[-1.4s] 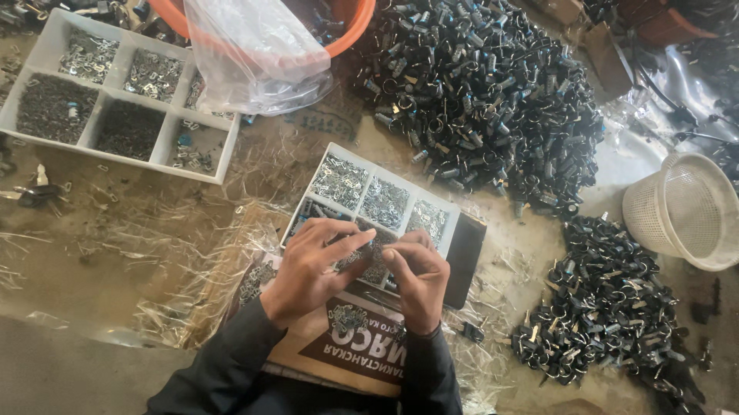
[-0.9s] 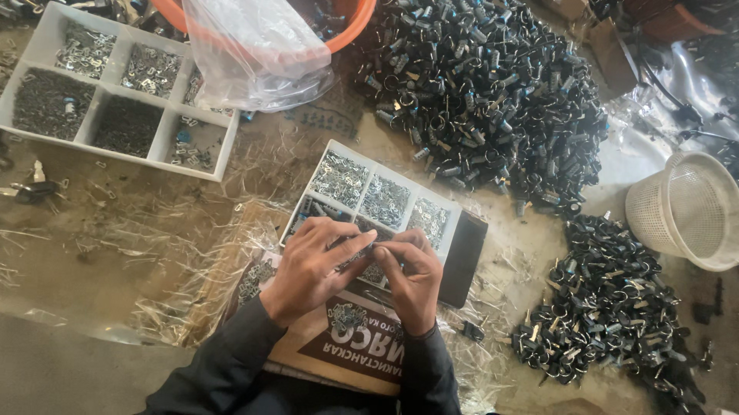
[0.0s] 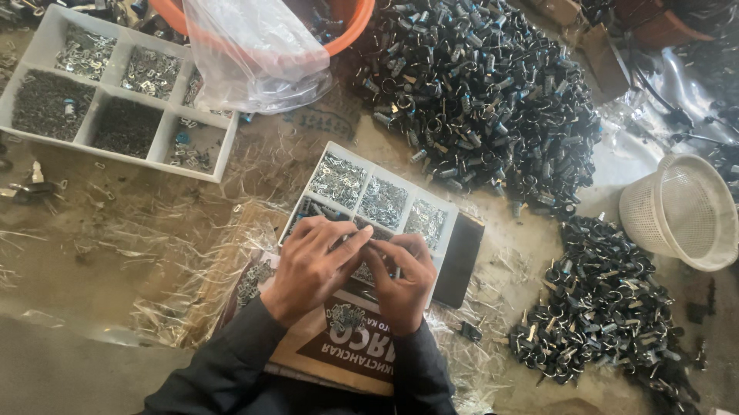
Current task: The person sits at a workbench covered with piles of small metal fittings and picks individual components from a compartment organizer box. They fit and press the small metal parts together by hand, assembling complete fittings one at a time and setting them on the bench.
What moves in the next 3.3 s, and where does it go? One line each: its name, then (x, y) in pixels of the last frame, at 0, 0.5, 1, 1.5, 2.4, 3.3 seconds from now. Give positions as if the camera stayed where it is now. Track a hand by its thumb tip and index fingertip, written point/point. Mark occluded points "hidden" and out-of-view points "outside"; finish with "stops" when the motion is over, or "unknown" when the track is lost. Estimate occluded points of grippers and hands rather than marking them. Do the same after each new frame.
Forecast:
left hand: (358, 255)/(366, 229) (364, 257)/(368, 229) (366, 258)/(370, 230) (362, 256)/(368, 229) (362, 259)/(369, 232) (368, 269)/(376, 243)
right hand: (367, 250)/(372, 240) (379, 250)/(377, 245) (375, 251)/(376, 245) (373, 252)/(376, 247) (376, 253)/(376, 248) (373, 267)/(381, 257)

